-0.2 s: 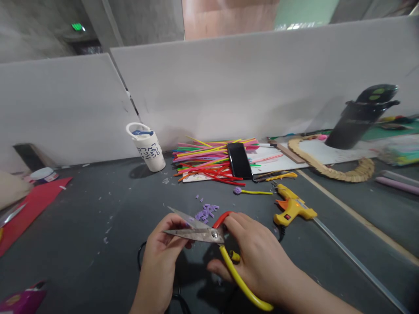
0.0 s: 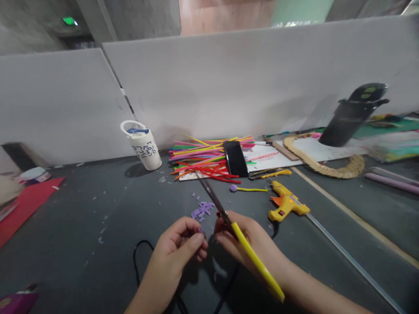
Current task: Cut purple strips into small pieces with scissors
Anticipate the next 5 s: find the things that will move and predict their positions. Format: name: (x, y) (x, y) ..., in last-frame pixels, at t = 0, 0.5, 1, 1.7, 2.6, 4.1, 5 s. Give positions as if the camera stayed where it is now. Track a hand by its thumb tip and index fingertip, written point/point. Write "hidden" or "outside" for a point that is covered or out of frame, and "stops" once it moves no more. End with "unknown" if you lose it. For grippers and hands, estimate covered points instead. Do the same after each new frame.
scissors with red and yellow handles: (225, 219) (225, 226) (224, 227) (210, 233) (209, 235) (208, 236) (210, 233)
small purple strip: (201, 231) (216, 247) (202, 236) (182, 220) stops
left hand: (202, 233)/(201, 237) (219, 250)/(218, 249) (209, 244)/(212, 243) (186, 227)/(182, 224) (188, 227)/(184, 226) (186, 225)/(188, 224) (186, 226)/(185, 228)
right hand: (217, 236)/(220, 238) (224, 246)/(224, 249) (216, 242)/(222, 246) (202, 258)/(217, 237) (202, 259)/(216, 244) (203, 253)/(220, 249) (203, 259)/(219, 239)

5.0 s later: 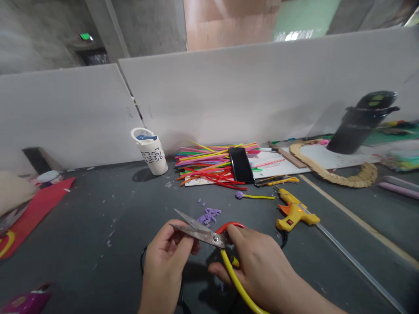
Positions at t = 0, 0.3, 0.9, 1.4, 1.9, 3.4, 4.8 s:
left hand: (194, 232)/(194, 234) (196, 234)/(195, 236) (196, 235)/(194, 235) (197, 236)/(194, 234) (197, 235)/(198, 234) (188, 238)/(193, 235) (190, 232)/(191, 236)
right hand: (210, 266)/(226, 247) (211, 267)/(227, 249) (209, 267)/(226, 250) (209, 268)/(227, 254) (211, 267)/(228, 255) (213, 262)/(227, 247) (219, 248)/(237, 252)

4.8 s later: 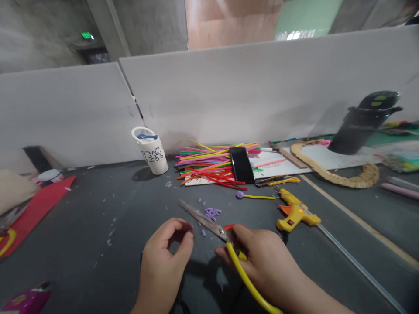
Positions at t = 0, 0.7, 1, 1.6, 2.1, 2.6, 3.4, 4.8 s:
scissors with red and yellow handles: (222, 233) (233, 233) (238, 229) (233, 228) (231, 232) (217, 239) (216, 243) (216, 244)
small purple strip: hidden hidden (219, 245) (221, 247) (208, 235) (194, 223) (190, 227) (190, 225)
left hand: (190, 232)/(192, 235) (215, 254)/(221, 257) (221, 247)/(219, 255) (221, 250)/(221, 255) (218, 258)/(222, 259) (198, 235)/(195, 233) (194, 235)/(193, 234) (193, 235)/(194, 233)
right hand: (219, 248)/(237, 252) (228, 246)/(232, 254) (227, 243)/(226, 246) (226, 248)/(229, 252) (227, 249)/(227, 255) (210, 275)/(223, 246) (208, 272)/(224, 250) (212, 262)/(231, 257)

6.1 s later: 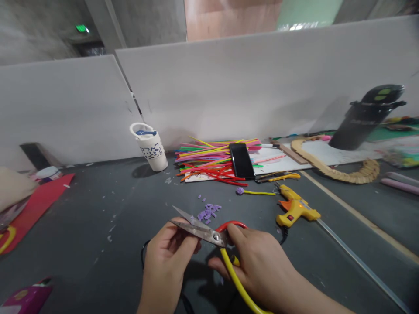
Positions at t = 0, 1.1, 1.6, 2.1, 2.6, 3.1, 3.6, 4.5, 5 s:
scissors with red and yellow handles: (217, 237) (218, 242) (241, 222) (234, 226) (232, 224) (219, 235) (219, 237) (216, 237) (215, 237)
small purple strip: (192, 221) (195, 227) (216, 244) (217, 243) (218, 243) (188, 223) (189, 223) stops
left hand: (198, 232)/(198, 235) (199, 234)/(200, 230) (218, 248)/(216, 253) (220, 253)/(224, 254) (219, 241)/(217, 243) (192, 229)/(189, 228) (195, 229)/(191, 228) stops
right hand: (210, 261)/(228, 248) (211, 269)/(226, 267) (227, 241)/(228, 246) (228, 245)/(230, 249) (219, 247)/(228, 248) (212, 263)/(226, 240) (210, 262)/(225, 242) stops

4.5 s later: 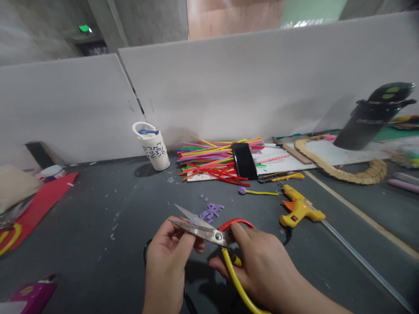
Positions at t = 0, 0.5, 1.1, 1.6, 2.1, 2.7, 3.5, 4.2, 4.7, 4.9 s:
small purple strip: (194, 221) (194, 221) (194, 221) (194, 221) (195, 220) (196, 222) (196, 224) (196, 224) (196, 224) (204, 230)
right hand: (213, 261)/(229, 244) (213, 259)/(228, 244) (213, 259)/(229, 246) (216, 252)/(234, 249) (214, 259)/(232, 247) (213, 264)/(232, 247) (212, 262)/(230, 243) (214, 257)/(232, 244) (215, 254)/(233, 245) (218, 248)/(235, 247)

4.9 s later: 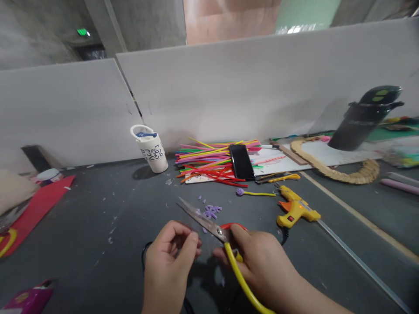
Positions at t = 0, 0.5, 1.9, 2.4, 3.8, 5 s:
scissors with red and yellow handles: (220, 232) (238, 222) (228, 226) (218, 237) (218, 239) (244, 223)
small purple strip: (202, 232) (222, 249) (209, 232) (192, 226) (195, 220) (217, 239)
left hand: (197, 233)/(196, 238) (227, 252)/(223, 260) (212, 237)/(209, 240) (197, 234)/(191, 232) (197, 230)/(194, 231) (217, 242)/(219, 249)
right hand: (216, 250)/(232, 248) (227, 243)/(226, 247) (216, 252)/(229, 246) (210, 265)/(230, 241) (213, 261)/(229, 245) (230, 238)/(232, 246)

